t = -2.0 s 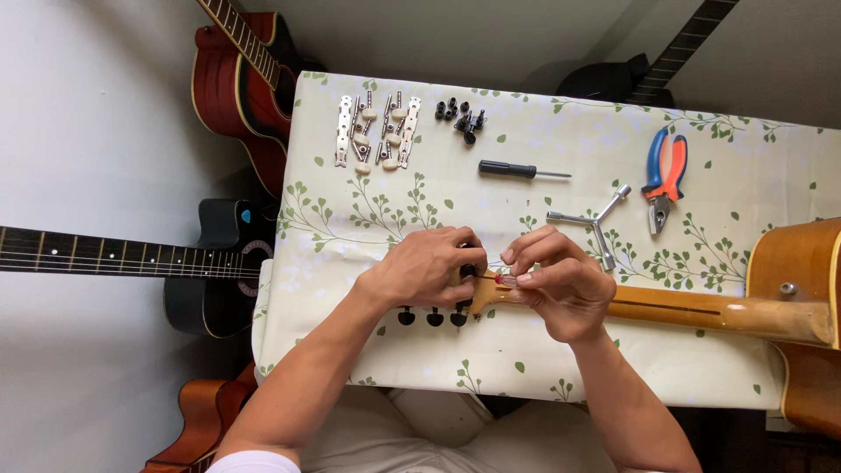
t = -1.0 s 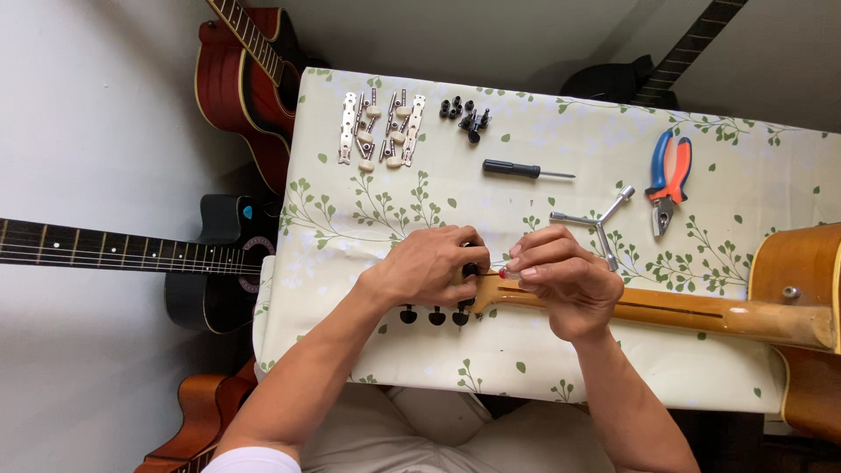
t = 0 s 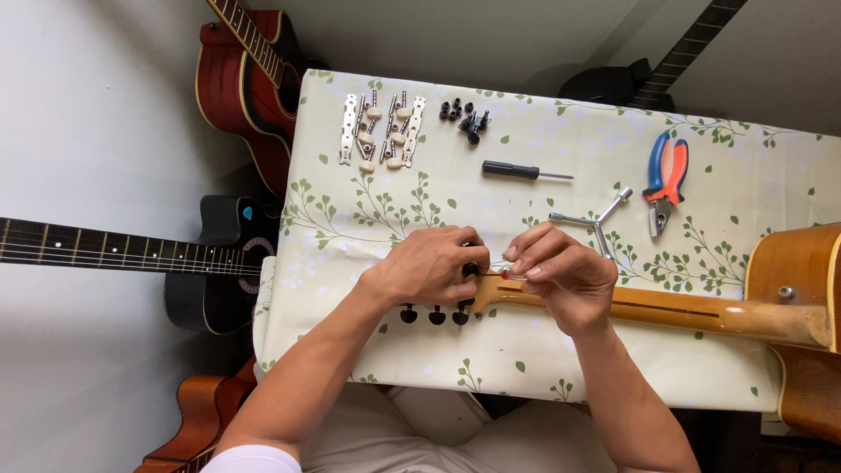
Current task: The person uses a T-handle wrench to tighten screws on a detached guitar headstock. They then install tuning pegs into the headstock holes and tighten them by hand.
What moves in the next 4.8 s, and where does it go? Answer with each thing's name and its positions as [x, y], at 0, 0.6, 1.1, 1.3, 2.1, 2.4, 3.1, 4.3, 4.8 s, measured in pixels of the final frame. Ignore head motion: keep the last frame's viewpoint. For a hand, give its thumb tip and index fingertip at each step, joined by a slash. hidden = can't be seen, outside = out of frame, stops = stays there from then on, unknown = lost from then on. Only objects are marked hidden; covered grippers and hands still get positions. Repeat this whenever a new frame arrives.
small screwdriver with clear and red handle: [510, 275] [507, 271] [506, 272] [506, 271] [551, 252] [520, 277] [530, 269] stops
black tuning peg: [470, 268] [470, 268] [470, 268] [470, 268] [471, 267] [473, 263] [481, 242] stops
left hand: [471, 280]/[479, 273] [471, 281]/[477, 273] [472, 281]/[478, 274] [472, 280]/[477, 273] [466, 277]/[481, 266] [469, 273]/[477, 262] [480, 253]/[487, 239] stops
right hand: [522, 285]/[529, 280] [518, 274]/[518, 269] [515, 278]/[517, 278] [522, 273]/[515, 275] [523, 241]/[526, 220] [493, 280]/[494, 272] [494, 255]/[488, 254] [501, 252]/[494, 253] [499, 252]/[494, 249]

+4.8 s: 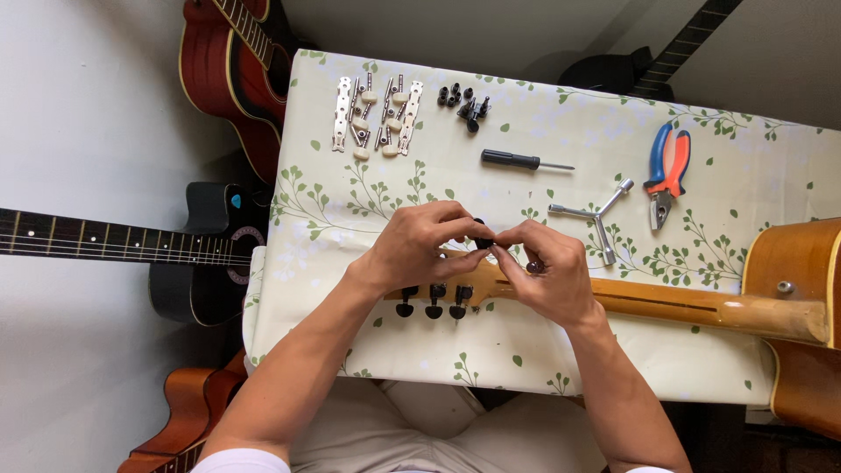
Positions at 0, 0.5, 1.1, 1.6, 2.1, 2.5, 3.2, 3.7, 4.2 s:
small screwdriver with clear and red handle: [534, 267] [532, 268] [524, 269] [543, 262] [533, 273] [526, 277] stops
black tuning peg: [482, 239] [484, 239] [483, 243] [483, 225] [484, 232] [478, 239] [472, 249] stops
left hand: [482, 249]/[487, 235] [483, 250]/[491, 235] [483, 254]/[490, 241] [481, 246]/[493, 243] [480, 244]/[491, 231] [483, 253]/[495, 229] [477, 266]/[493, 244] [480, 263]/[495, 235] [478, 271]/[496, 245]
right hand: [499, 245]/[493, 242] [499, 247]/[494, 244] [499, 249]/[498, 250] [502, 245]/[493, 234] [498, 238]/[493, 234] [492, 247]/[491, 247] [489, 257]/[490, 262] [491, 251]/[488, 256] [486, 260]/[488, 264]

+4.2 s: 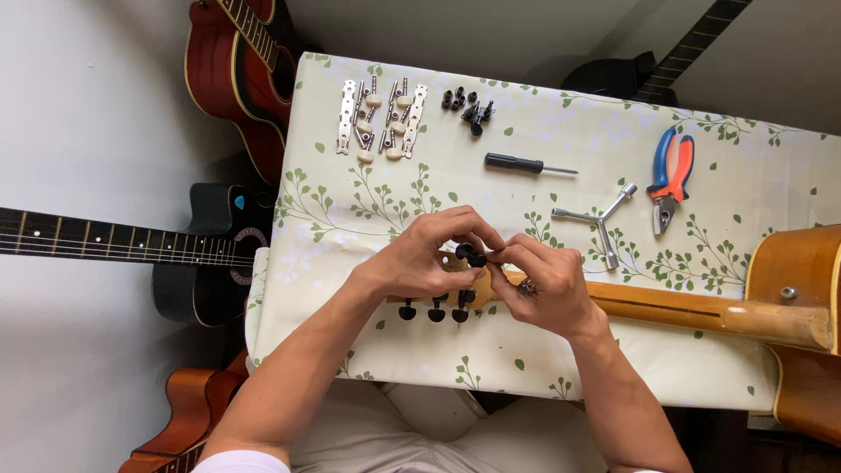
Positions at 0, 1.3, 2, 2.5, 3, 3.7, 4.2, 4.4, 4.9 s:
small screwdriver with clear and red handle: [527, 285] [540, 272] [547, 284] [509, 310] [526, 291] [573, 163] [534, 123] [533, 205] [502, 294]
black tuning peg: [472, 255] [487, 246] [479, 253] [464, 209] [485, 235] [531, 138] [493, 104] stops
left hand: [482, 275]/[500, 249] [497, 272]/[506, 236] [492, 270]/[495, 247] [477, 222]/[470, 203] [483, 224]/[482, 220] [453, 193]/[452, 199] [447, 192]/[447, 203] [458, 210]/[458, 216] [471, 289]/[469, 254]
right hand: [490, 264]/[492, 267] [503, 259]/[504, 260] [508, 252]/[499, 252] [491, 314]/[494, 312] [476, 264]/[484, 245] [539, 144]/[540, 139] [496, 114]/[515, 97] [527, 159]/[505, 152] [577, 257]/[555, 317]

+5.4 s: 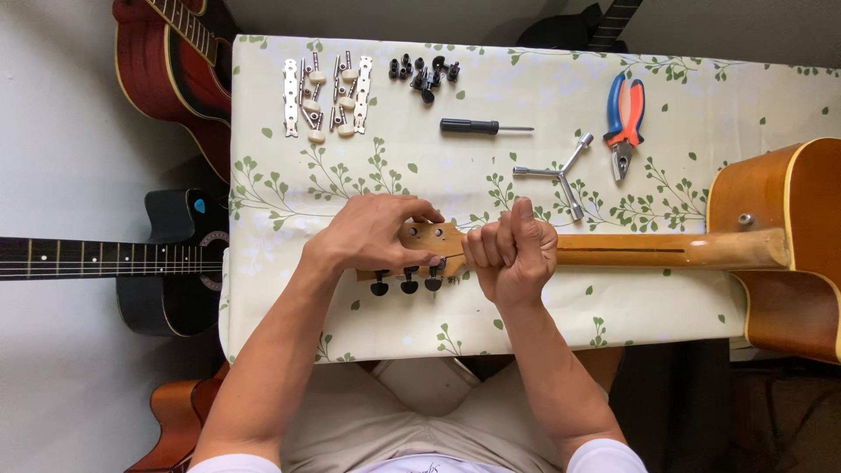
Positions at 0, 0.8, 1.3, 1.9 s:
small screwdriver with clear and red handle: [465, 255] [476, 247] [475, 243] [478, 232]
left hand: [434, 260]/[437, 222] [441, 278]/[444, 255] [436, 266]/[443, 256] [438, 263]/[444, 255]
right hand: [527, 204]/[514, 263] [458, 250]/[466, 239] [465, 256]/[477, 239] [476, 248]/[483, 226]

